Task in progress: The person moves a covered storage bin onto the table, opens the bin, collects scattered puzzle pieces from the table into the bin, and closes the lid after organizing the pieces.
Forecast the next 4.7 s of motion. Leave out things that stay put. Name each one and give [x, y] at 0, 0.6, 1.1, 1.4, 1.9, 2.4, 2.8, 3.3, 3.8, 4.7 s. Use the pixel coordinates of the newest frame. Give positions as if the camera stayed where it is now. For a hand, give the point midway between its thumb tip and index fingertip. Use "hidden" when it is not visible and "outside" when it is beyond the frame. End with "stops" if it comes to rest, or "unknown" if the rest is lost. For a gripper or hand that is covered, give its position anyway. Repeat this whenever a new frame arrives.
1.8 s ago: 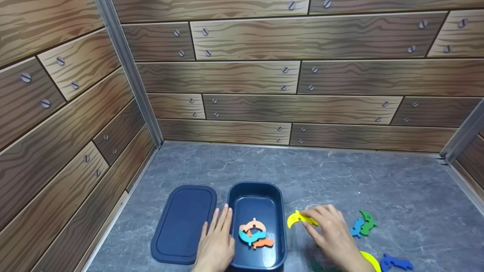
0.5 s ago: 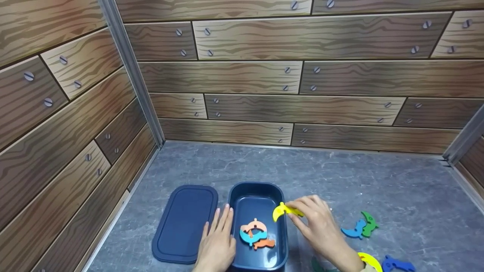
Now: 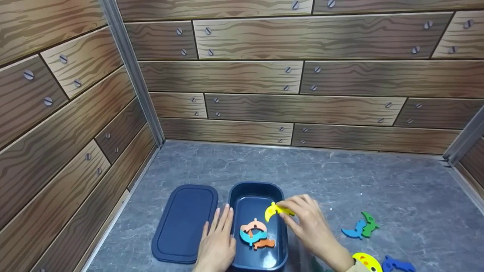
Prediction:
yellow curved puzzle piece: [276, 209] [265, 210] [259, 213] [256, 214] [251, 225] stops
right hand: [283, 212] [273, 212] [266, 216] [263, 216] [267, 216] [283, 216] [295, 218] [310, 217] [328, 218] [350, 224]

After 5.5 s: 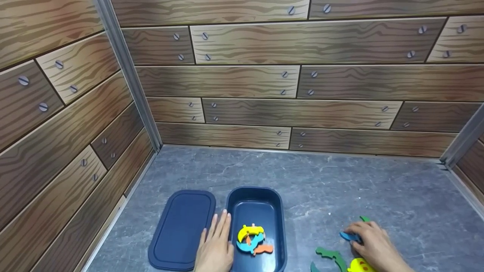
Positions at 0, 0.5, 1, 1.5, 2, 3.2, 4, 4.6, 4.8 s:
light blue curved puzzle piece: [351, 237] [351, 236] [346, 233] [336, 228] [327, 223] [306, 214] [288, 211] [276, 213] [272, 214]
right hand: [349, 241] [347, 239] [342, 235] [334, 228] [324, 224] [306, 214] [290, 212] [280, 214] [276, 215]

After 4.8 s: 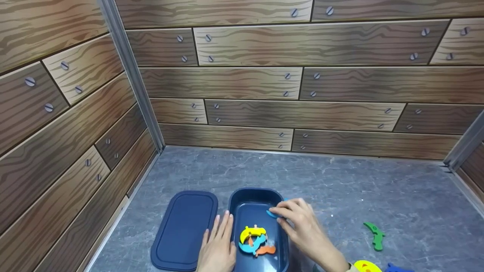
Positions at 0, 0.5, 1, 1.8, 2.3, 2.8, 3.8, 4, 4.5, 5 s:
light blue curved puzzle piece: [275, 215] [265, 220] [257, 226] [254, 230] [259, 215] stops
right hand: [279, 217] [269, 223] [262, 230] [257, 231] [274, 224] [288, 222] [310, 220] [314, 220] [327, 219] [339, 216]

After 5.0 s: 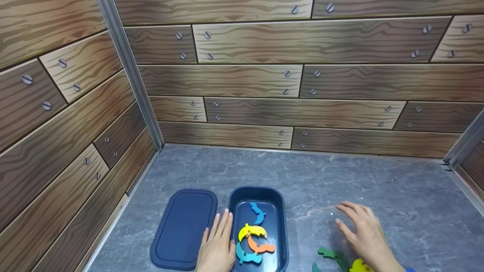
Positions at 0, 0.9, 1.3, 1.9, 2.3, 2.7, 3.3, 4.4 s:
right hand: [339, 215] [360, 217] [364, 221] [369, 223] [368, 226] [370, 228] [371, 230] [366, 228]

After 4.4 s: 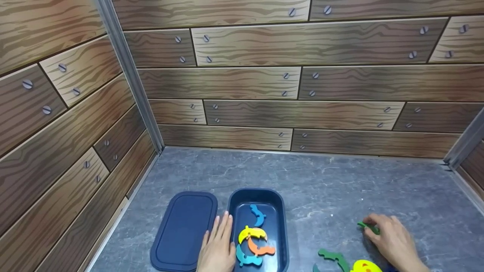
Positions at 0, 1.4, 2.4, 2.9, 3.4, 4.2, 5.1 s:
green curved puzzle piece: [371, 228] [353, 218] [333, 209] [325, 207] [313, 206] [297, 209] [280, 213]
right hand: [366, 229] [348, 219] [329, 210] [321, 209] [310, 208] [293, 211] [277, 216]

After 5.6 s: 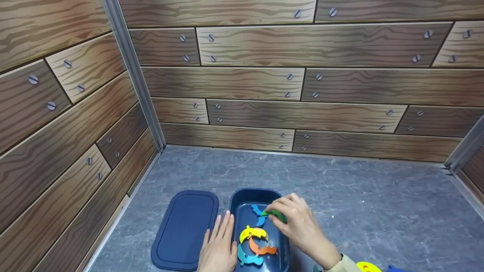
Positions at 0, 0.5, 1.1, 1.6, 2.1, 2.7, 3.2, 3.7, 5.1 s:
green curved puzzle piece: [276, 215] [269, 217] [261, 220] [257, 223] [255, 232] stops
right hand: [273, 216] [267, 219] [260, 223] [257, 225] [262, 222] [280, 220] [295, 219] [312, 220] [330, 234]

